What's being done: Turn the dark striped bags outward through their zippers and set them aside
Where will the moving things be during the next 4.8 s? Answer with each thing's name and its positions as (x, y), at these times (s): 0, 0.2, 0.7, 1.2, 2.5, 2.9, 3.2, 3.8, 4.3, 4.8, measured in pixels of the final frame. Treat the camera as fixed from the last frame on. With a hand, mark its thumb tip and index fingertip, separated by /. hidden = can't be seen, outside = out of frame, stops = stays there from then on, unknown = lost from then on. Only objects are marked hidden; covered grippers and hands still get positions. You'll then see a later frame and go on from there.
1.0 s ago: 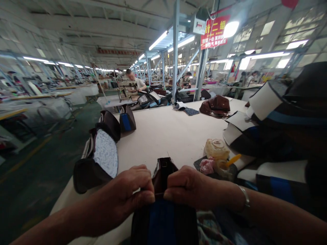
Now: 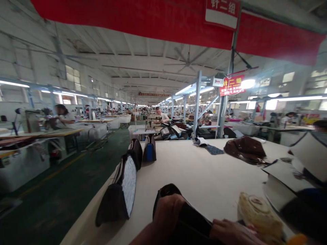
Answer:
dark bag with blue stripe and pale side panel: (180, 221) (183, 224) (177, 241) outside outside outside outside outside outside outside
left hand: (184, 199)/(188, 211) (181, 181)/(182, 193) outside/(201, 244) outside (209, 244)/outside outside outside (186, 225)/(181, 238) outside (202, 244)/outside
right hand: outside outside outside outside outside outside outside outside/(207, 237) outside/(205, 237) (205, 243)/(201, 241)

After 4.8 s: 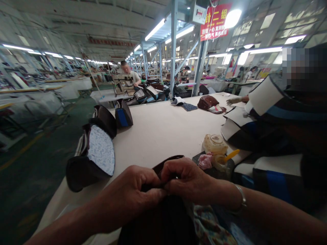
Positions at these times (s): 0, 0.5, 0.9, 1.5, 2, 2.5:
dark bag with blue stripe and pale side panel: (158, 206) (159, 204) (160, 207) (160, 209) (167, 176) (170, 160)
left hand: (165, 192)/(158, 203) (158, 198)/(156, 213) (165, 203)/(157, 216) (155, 194)/(141, 210) (139, 148)/(139, 151) (176, 164)/(172, 155)
right hand: (169, 189)/(165, 190) (174, 201)/(166, 202) (182, 214)/(176, 216) (169, 206)/(179, 208) (145, 159)/(154, 161) (181, 172)/(171, 152)

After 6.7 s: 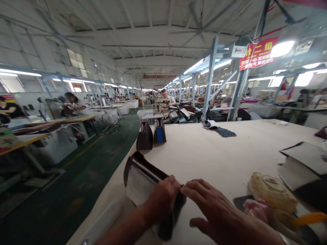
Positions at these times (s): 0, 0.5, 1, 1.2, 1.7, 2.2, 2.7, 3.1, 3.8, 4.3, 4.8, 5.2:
dark striped bag with blue floral panel: (152, 193) (172, 214) (216, 236) (222, 234) (219, 234) (217, 229) (217, 232) (217, 236) (238, 218) (209, 218) (209, 227) (212, 226)
left hand: (175, 194)/(180, 194) outside/(201, 242) (224, 216)/(219, 216) (233, 223)/(227, 226) (228, 220)/(223, 232) (232, 225)/(219, 226) (227, 224)/(230, 236) (235, 231)/outside (225, 204)/(230, 214) (201, 209)/(206, 206) (209, 235)/(213, 239) (213, 235)/(215, 237)
right hand: (200, 230)/(182, 201) outside/(209, 242) (233, 221)/(240, 215) (248, 237)/(237, 208) (239, 232)/(232, 220) (236, 223)/(233, 221) (239, 228)/(234, 226) (246, 242)/outside (248, 220)/(255, 220) outside/(224, 221) outside/(228, 233) (230, 243)/(227, 228)

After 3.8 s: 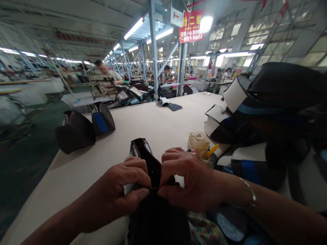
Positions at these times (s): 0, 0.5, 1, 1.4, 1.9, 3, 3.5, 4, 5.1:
dark striped bag with blue floral panel: (154, 196) (123, 217) (122, 228) (128, 223) (127, 222) (129, 221) (135, 213) (135, 212) (136, 218)
left hand: (146, 187)/(149, 195) (111, 214)/(122, 204) (123, 235)/(126, 238) (129, 231)/(131, 232) (128, 230)/(127, 233) (130, 229)/(122, 236) (125, 221)/(129, 230) (120, 219)/(131, 220) (132, 226)/outside
right hand: (161, 194)/(167, 190) outside/(144, 206) outside/(145, 218) (139, 234)/(144, 213) (139, 227)/(144, 216) (137, 225)/(143, 218) (137, 220)/(143, 211) (134, 222)/(135, 217) (155, 188)/(145, 193)

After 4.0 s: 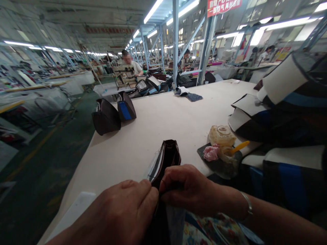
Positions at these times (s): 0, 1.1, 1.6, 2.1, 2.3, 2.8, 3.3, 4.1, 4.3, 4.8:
dark striped bag with blue floral panel: (162, 195) (163, 200) (162, 200) (157, 204) (156, 206) (160, 202) (153, 174) (156, 171) (155, 168) (168, 195)
left hand: (151, 198)/(160, 201) (159, 206)/(152, 222) (158, 206)/(157, 219) (152, 194)/(146, 216) (148, 198)/(145, 222) (144, 208)/(137, 223) (128, 164)/(118, 175) (153, 165)/(143, 165) (157, 161)/(149, 162) (171, 194)/(165, 190)
right hand: (162, 203)/(163, 199) (181, 176)/(171, 178) (171, 211)/(171, 207) (168, 202)/(170, 202) (176, 190)/(172, 193) (179, 199)/(178, 186) (189, 161)/(186, 166) (188, 187)/(177, 170) (180, 180)/(168, 167) (176, 202)/(174, 181)

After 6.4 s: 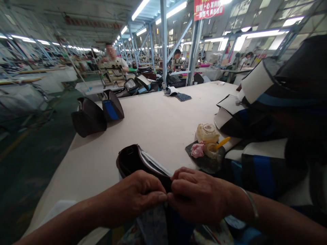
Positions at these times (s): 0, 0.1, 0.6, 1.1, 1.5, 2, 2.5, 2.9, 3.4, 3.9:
dark striped bag with blue floral panel: (156, 197) (157, 198) (156, 203) (154, 176) (151, 172) (150, 175) (141, 199) (144, 196) (145, 196) (148, 195)
left hand: (169, 197)/(159, 211) (166, 199)/(160, 209) (155, 200)/(150, 211) (144, 160)/(144, 164) (139, 201)/(146, 185) (153, 204)/(143, 200) (148, 207)/(143, 211) (152, 208)/(146, 212) (136, 206)/(138, 210) (136, 208)/(139, 214)
right hand: (175, 202)/(180, 207) (181, 212)/(181, 212) (174, 202)/(176, 202) (160, 175)/(159, 182) (161, 223)/(150, 182) (156, 222)/(157, 181) (153, 222)/(157, 195) (148, 237)/(157, 190) (150, 208)/(154, 198) (149, 208)/(154, 202)

